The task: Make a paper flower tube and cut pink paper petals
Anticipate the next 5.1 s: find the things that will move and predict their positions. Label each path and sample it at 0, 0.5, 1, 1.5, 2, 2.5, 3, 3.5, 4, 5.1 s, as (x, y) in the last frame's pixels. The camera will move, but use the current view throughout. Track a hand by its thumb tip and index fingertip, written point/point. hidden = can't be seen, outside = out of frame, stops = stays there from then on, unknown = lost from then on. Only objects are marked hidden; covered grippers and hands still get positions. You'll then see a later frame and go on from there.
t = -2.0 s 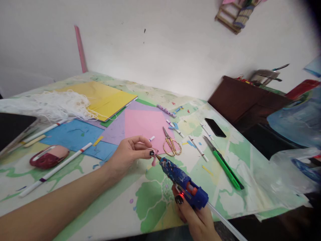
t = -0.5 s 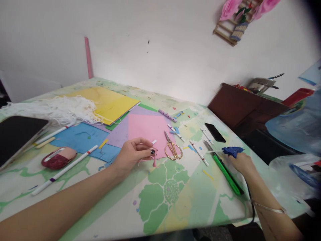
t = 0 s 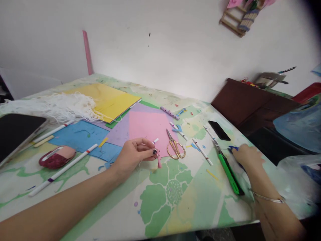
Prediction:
left hand: (159, 150)/(154, 149) (159, 149)/(156, 148) (160, 151)/(158, 150) (159, 153)/(157, 152) (159, 155)/(158, 152) (159, 153)/(157, 152) (161, 153)/(160, 152) (161, 152)/(160, 152) (161, 153)/(158, 151) (161, 151)/(158, 150)
right hand: (232, 148)/(238, 148) (158, 156)/(160, 155) (162, 156)/(161, 156) (161, 157)/(161, 157) (162, 157)/(161, 158) (161, 155)/(161, 157) (161, 154)/(162, 157) (161, 154)/(162, 157) (161, 153)/(164, 156) (160, 151)/(163, 156)

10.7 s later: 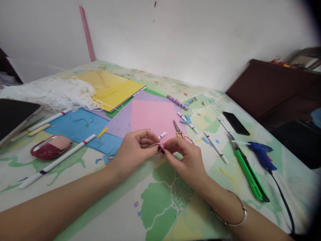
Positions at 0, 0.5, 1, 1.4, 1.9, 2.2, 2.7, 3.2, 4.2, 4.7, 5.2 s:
small pink paper tassel on a string: (162, 151) (163, 152) (162, 154) (161, 154) (162, 154) (162, 154) (162, 154) (162, 155) (163, 156) (162, 157) (160, 158)

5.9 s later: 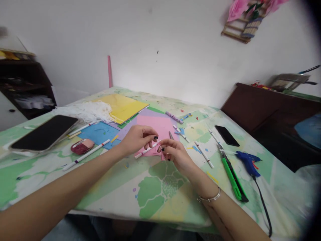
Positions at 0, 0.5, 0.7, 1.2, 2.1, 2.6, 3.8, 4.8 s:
small pink paper tassel on a string: (162, 153) (168, 146) (168, 141) (168, 125) (154, 116) (150, 113) (153, 119) (156, 120)
purple paper tube with black dots: (174, 117) (174, 117) (174, 117) (174, 117) (174, 119) (172, 115) (148, 123) (149, 123)
left hand: (158, 137)/(159, 139) (167, 131)/(167, 135) (169, 129)/(170, 133) (166, 112)/(173, 116) (158, 100)/(161, 103) (151, 94)/(159, 101) (153, 105)/(156, 108) (152, 107)/(157, 109)
right hand: (164, 152)/(159, 145) (170, 142)/(167, 139) (168, 145)/(167, 139) (178, 138)/(178, 135) (182, 122)/(182, 120) (178, 117)/(178, 116) (159, 113)/(154, 107) (157, 112)/(156, 108)

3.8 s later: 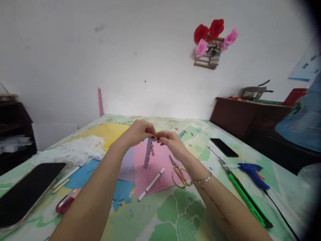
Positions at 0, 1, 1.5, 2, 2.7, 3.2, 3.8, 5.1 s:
small pink paper tassel on a string: (153, 149) (157, 150) (152, 155) (155, 155) (154, 151) (161, 154) (165, 155) (166, 155)
purple paper tube with black dots: (148, 153) (149, 154) (149, 153) (151, 154) (151, 153) (156, 155) (158, 156) (159, 156)
gold-handled scissors: (179, 173) (179, 173) (179, 173) (179, 170) (181, 161) (175, 170) stops
left hand: (151, 135)/(155, 137) (151, 138)/(157, 139) (151, 138)/(155, 137) (152, 139)/(157, 138) (153, 138)/(157, 139) (161, 140)/(164, 141) (163, 142)/(167, 142) (164, 142)/(168, 142)
right hand: (158, 141)/(153, 137) (156, 141)/(154, 137) (179, 170)/(179, 167) (180, 172)/(182, 164) (174, 151)/(175, 162) (176, 152)/(170, 171) (177, 151)/(171, 168) (178, 151)/(172, 168)

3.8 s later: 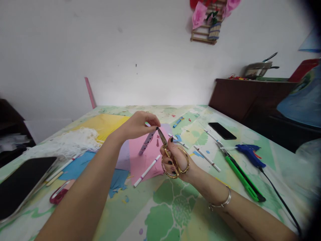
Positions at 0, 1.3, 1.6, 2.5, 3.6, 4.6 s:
small pink paper tassel on a string: (157, 141) (159, 141) (158, 144) (161, 137) (177, 128) hidden
gold-handled scissors: (170, 155) (171, 155) (171, 155) (179, 146) (191, 136) (182, 142)
left hand: (155, 128)/(160, 128) (156, 128)/(161, 128) (157, 127)/(161, 127) (153, 124)/(156, 123) (135, 111)/(137, 109) (162, 123)/(161, 123)
right hand: (170, 136)/(164, 155) (170, 136)/(165, 154) (171, 137)/(164, 155) (175, 130)/(174, 146) (192, 119)/(187, 134) (182, 128)/(175, 145)

